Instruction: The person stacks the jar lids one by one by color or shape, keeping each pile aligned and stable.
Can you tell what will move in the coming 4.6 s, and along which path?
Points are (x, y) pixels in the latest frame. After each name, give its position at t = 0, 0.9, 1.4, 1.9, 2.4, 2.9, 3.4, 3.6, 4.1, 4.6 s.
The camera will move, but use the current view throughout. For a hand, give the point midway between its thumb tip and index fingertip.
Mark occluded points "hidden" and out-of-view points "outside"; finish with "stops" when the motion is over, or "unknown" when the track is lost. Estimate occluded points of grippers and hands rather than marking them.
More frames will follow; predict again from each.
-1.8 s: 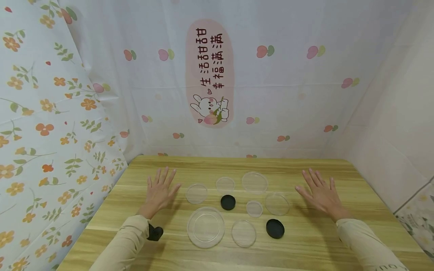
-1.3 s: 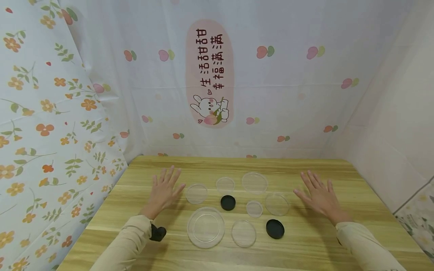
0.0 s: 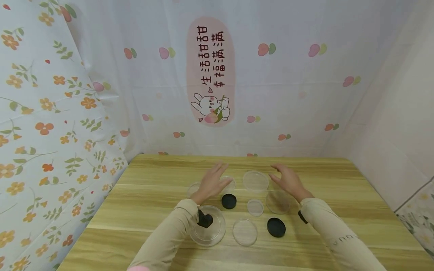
large clear plastic lid: (256, 181) (256, 181) (255, 181) (255, 182) (254, 182) (255, 184) (254, 180) (253, 178) (247, 178) (239, 183)
left hand: (232, 172) (247, 177) (248, 182) (249, 184) (249, 191) (248, 192) (247, 179) (245, 176) (237, 175) (229, 179)
right hand: (273, 171) (269, 172) (266, 177) (269, 181) (269, 182) (269, 182) (269, 175) (268, 173) (260, 172) (253, 178)

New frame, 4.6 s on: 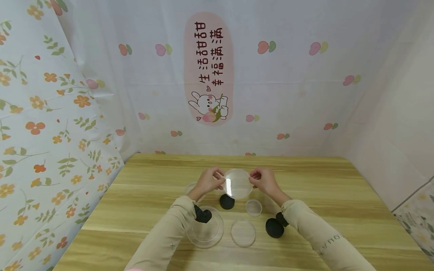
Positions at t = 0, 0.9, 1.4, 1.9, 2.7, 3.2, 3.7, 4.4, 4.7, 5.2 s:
large clear plastic lid: (237, 184) (220, 202) (211, 211) (205, 219) (205, 224) stops
left hand: (227, 179) (211, 193) (204, 201) (199, 206) (198, 212) (198, 212) (198, 212) (196, 210) (193, 205) (189, 193)
right hand: (252, 179) (234, 195) (224, 203) (218, 207) (216, 211) (216, 210) (216, 211) (214, 207) (212, 199) (210, 192)

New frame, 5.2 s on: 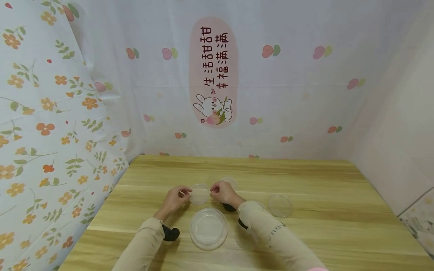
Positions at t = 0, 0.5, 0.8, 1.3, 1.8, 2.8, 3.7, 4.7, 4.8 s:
medium frosted plastic lid: (199, 194) (199, 194) (198, 194) (199, 194) (198, 195) (204, 194) (211, 207) (208, 221) (208, 221)
left hand: (193, 195) (191, 192) (190, 193) (191, 192) (190, 193) (196, 191) (204, 202) (202, 212) (202, 212)
right hand: (213, 194) (211, 192) (210, 192) (210, 193) (210, 191) (216, 190) (222, 200) (217, 212) (216, 212)

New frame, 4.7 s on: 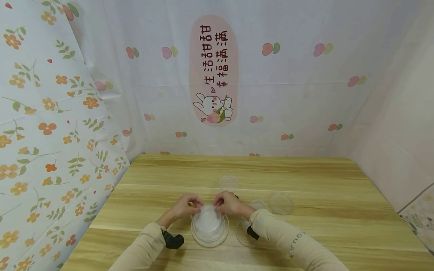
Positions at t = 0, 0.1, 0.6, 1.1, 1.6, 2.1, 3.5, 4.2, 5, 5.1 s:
left hand: (203, 210) (203, 210) (203, 212) (203, 212) (205, 211) (204, 207) (253, 204) (272, 195) (275, 199) (275, 199)
right hand: (217, 209) (217, 210) (217, 211) (218, 211) (216, 211) (220, 210) (274, 185) (290, 192) (294, 201) (294, 201)

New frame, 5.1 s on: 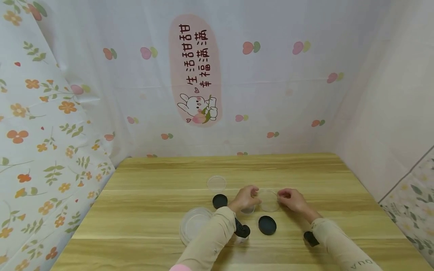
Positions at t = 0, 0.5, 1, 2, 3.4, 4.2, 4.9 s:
medium clear plastic lid: (269, 200) (269, 201) (268, 200) (265, 194) (247, 200) (226, 198) (209, 209)
left hand: (263, 197) (261, 198) (261, 198) (257, 188) (240, 190) (219, 191) (202, 202)
right hand: (281, 198) (281, 199) (280, 198) (278, 188) (258, 191) (238, 191) (221, 201)

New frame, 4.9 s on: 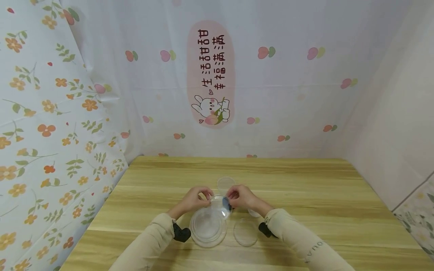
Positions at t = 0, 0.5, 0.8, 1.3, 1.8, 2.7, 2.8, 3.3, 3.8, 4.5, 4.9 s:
medium clear plastic lid: (220, 209) (212, 214) (210, 217) (208, 219) stops
left hand: (214, 201) (207, 207) (204, 210) (202, 211) (202, 214) (202, 215) (202, 215) (203, 214) (203, 212) (214, 198) (219, 186)
right hand: (231, 201) (223, 207) (221, 211) (218, 212) (219, 214) (219, 215) (219, 215) (218, 215) (222, 213) (237, 193) (237, 184)

